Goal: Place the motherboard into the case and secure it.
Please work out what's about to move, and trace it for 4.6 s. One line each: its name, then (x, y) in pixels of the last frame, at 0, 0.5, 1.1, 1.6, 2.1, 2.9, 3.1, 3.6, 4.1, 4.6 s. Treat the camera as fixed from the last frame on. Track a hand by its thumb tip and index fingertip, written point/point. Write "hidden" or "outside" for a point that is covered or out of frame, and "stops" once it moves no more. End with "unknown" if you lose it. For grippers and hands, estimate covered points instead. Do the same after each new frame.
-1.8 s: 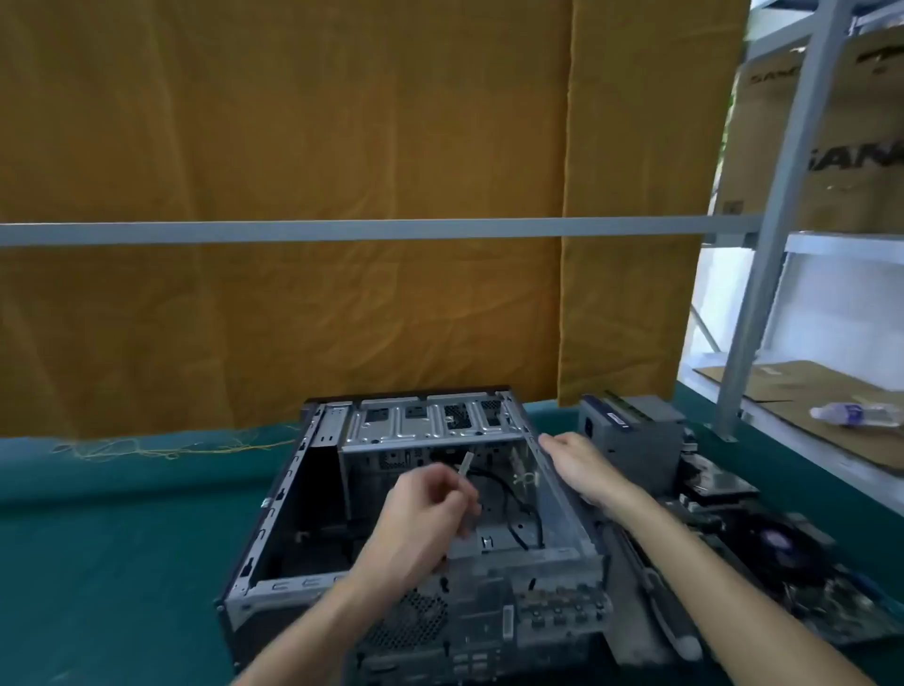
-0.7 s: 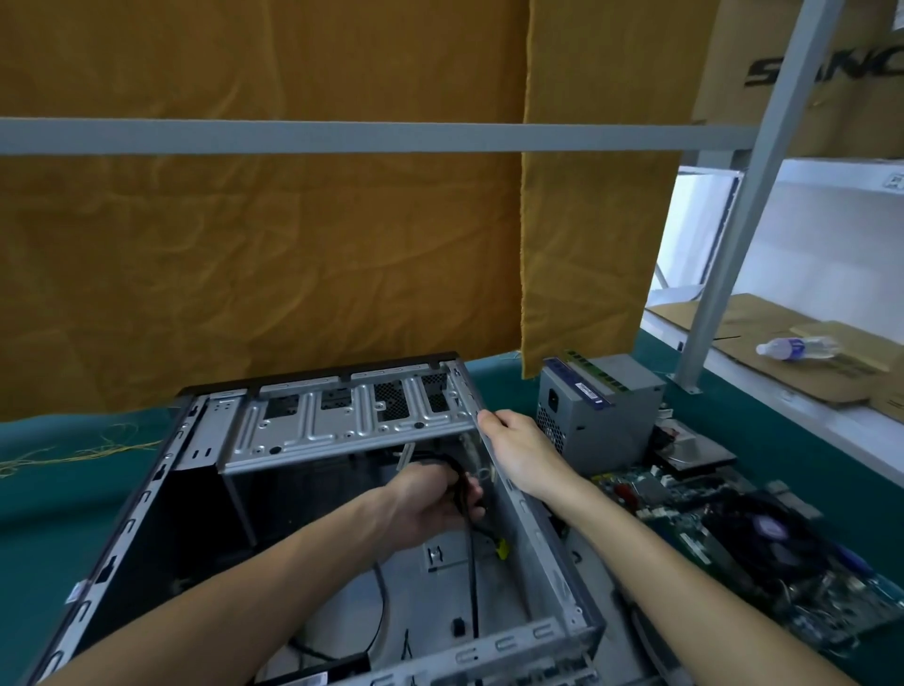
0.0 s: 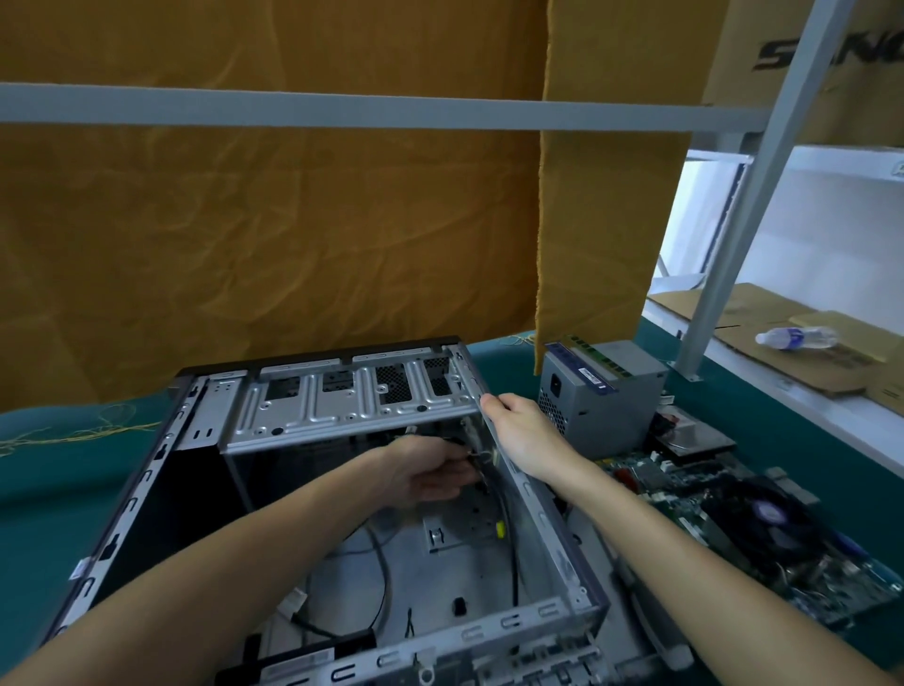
black cable bundle with white tag and yellow band: (486, 481) (475, 462) (487, 486) (489, 489) (475, 516) stops
thin black cable: (386, 573) (386, 573) (386, 573) (386, 573) (367, 537) (366, 390) (336, 346) (328, 317) (248, 419) (248, 419)
thick black cable: (513, 559) (513, 559) (513, 559) (513, 559) (513, 559) (513, 559) (513, 559) (513, 559) (513, 559) (518, 580)
left hand: (464, 455)/(470, 461) (480, 452)/(469, 460) (414, 485)/(407, 510) (486, 499)/(477, 518) (353, 528)/(360, 506) (380, 386)/(360, 417) (328, 330)/(323, 367) (297, 335)/(298, 336) (392, 410)/(405, 413) (534, 532)/(535, 549)
right hand: (485, 389)/(482, 421) (484, 389)/(478, 411) (483, 391)/(494, 428) (484, 391)/(491, 425) (465, 417)/(477, 397) (407, 394)/(411, 411) (387, 347)/(383, 351) (375, 311)/(370, 293) (444, 408)/(452, 383) (505, 421)/(497, 420)

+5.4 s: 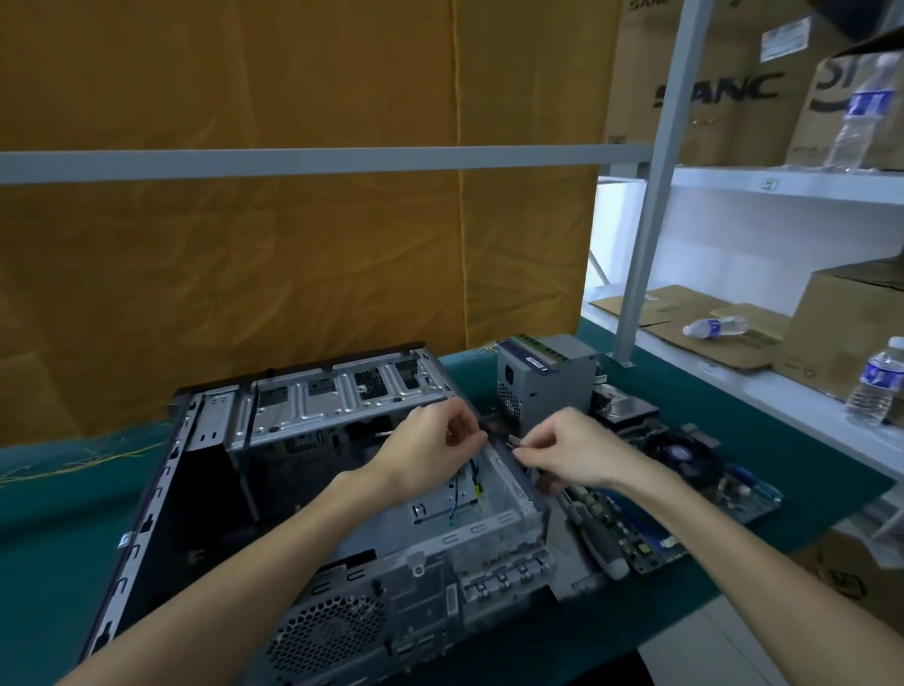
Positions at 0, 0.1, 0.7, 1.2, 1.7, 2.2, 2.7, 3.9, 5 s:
open metal computer case: (332, 516) (332, 516) (334, 533) (294, 535) (292, 531) (286, 515) (243, 518) (234, 511) (237, 513)
thick black cable: (494, 434) (492, 429) (355, 374) stops
short black port cable with white label: hidden hidden hidden hidden hidden hidden hidden (500, 462) (421, 482)
left hand: (486, 430)/(474, 438) (482, 444)/(478, 445) (474, 560)/(413, 570) (430, 527)/(410, 532) (405, 516)/(388, 523) (398, 515)/(397, 469) (379, 492)/(394, 456) (382, 565)/(336, 531) (406, 551)/(427, 551)
right hand: (508, 445)/(525, 473) (499, 428)/(541, 466) (505, 488)/(522, 480) (461, 449)/(471, 460) (457, 427)/(459, 446) (461, 398)/(477, 430) (423, 387)/(436, 389) (516, 486)/(532, 473) (448, 482)/(450, 449)

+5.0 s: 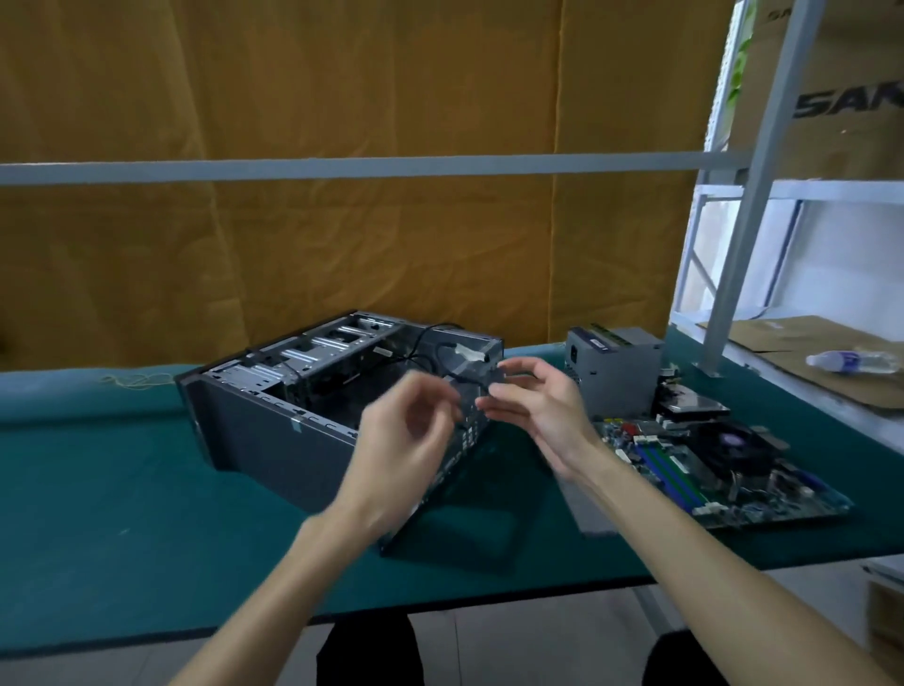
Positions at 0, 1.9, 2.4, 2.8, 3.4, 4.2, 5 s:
short black port cable with white label: (466, 375) hidden hidden hidden (456, 456) (447, 457) (446, 453)
right hand: (490, 390)/(496, 370) (454, 430)/(443, 451) (450, 376)/(457, 403) (433, 383)/(445, 395) (452, 381)/(462, 386) (474, 374)/(462, 416) (475, 386)/(460, 415)

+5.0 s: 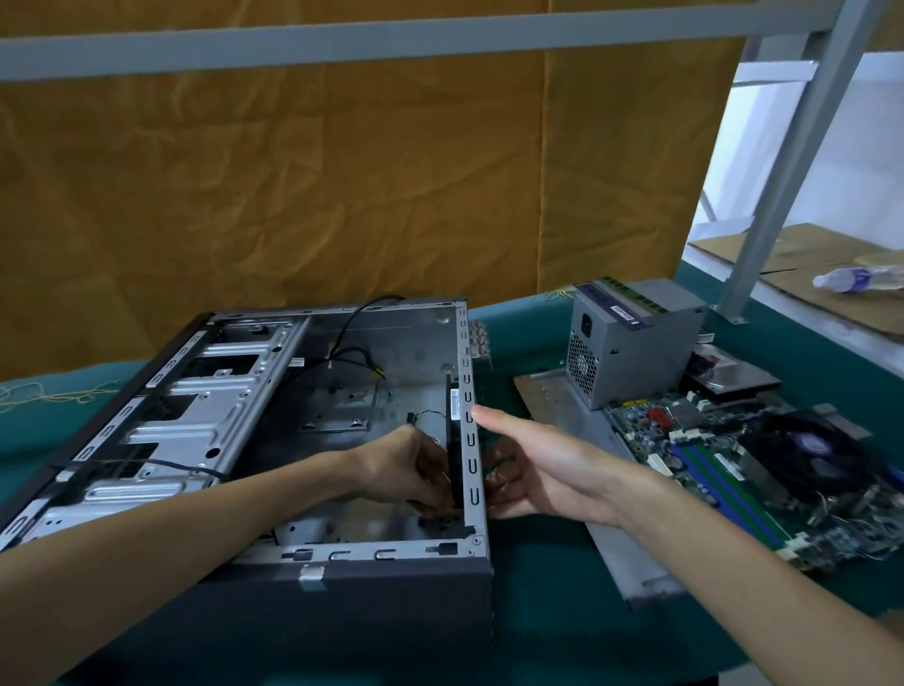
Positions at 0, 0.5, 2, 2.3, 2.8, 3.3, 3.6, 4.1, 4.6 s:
short black port cable with white label: (431, 506) (432, 510) (418, 494) stops
right hand: (466, 414)/(446, 448) (469, 413)/(446, 446) (611, 466)/(618, 454) (612, 460)/(630, 487) (611, 461)/(605, 466) (521, 478)/(523, 473) (496, 496)/(496, 489) (490, 505)/(487, 499) (488, 515)/(488, 490)

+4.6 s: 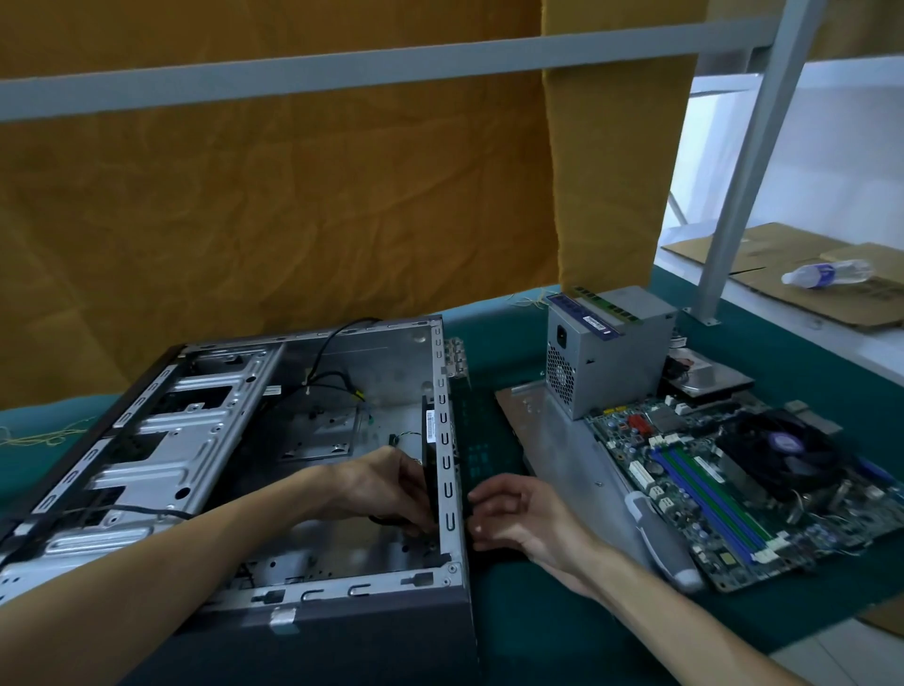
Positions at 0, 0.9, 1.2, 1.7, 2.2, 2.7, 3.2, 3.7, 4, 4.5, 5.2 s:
right hand: (473, 536)/(471, 510) (477, 531)/(480, 500) (475, 535)/(479, 502) (478, 524)/(480, 504) (476, 534)/(468, 521) (475, 531)/(467, 507) (476, 530)/(476, 510) (473, 525)/(471, 514) (471, 530)/(470, 519) (476, 527)/(487, 500) (486, 527)/(491, 488)

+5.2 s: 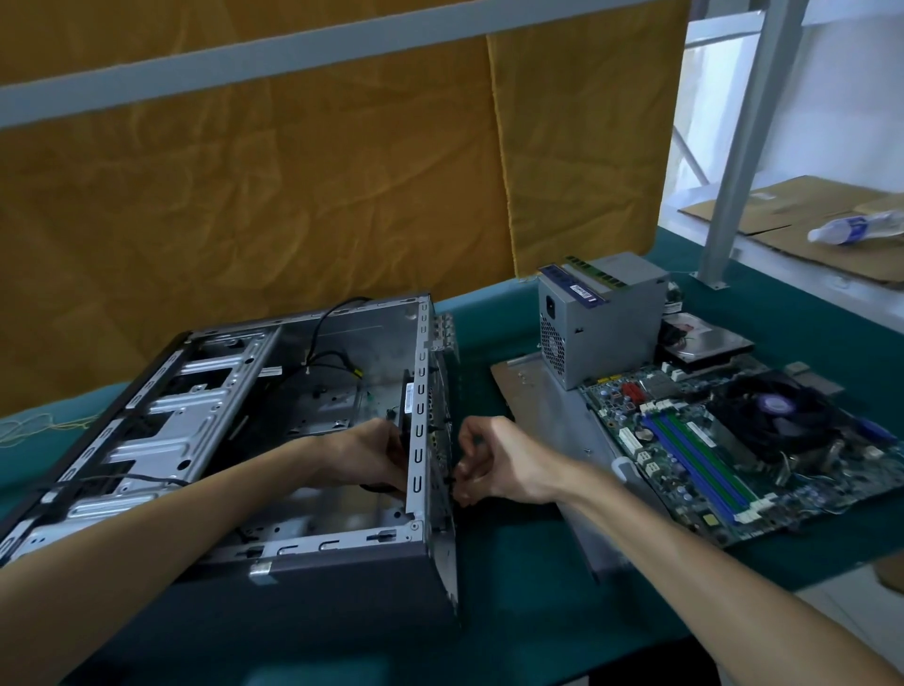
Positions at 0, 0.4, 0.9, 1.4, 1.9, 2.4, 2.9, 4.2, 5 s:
left hand: (420, 499)/(431, 483) (415, 496)/(430, 484) (407, 495)/(425, 482) (406, 500)/(414, 482) (403, 486)/(404, 482) (401, 486)/(400, 482) (404, 490)/(402, 485) (408, 491)/(412, 489) (419, 493)/(433, 490)
right hand: (473, 494)/(475, 457) (466, 491)/(475, 453) (459, 490)/(474, 457) (457, 480)/(479, 470) (472, 485)/(483, 480) (462, 466)/(476, 461) (460, 465)/(473, 448) (460, 472)/(463, 461) (453, 475)/(460, 456)

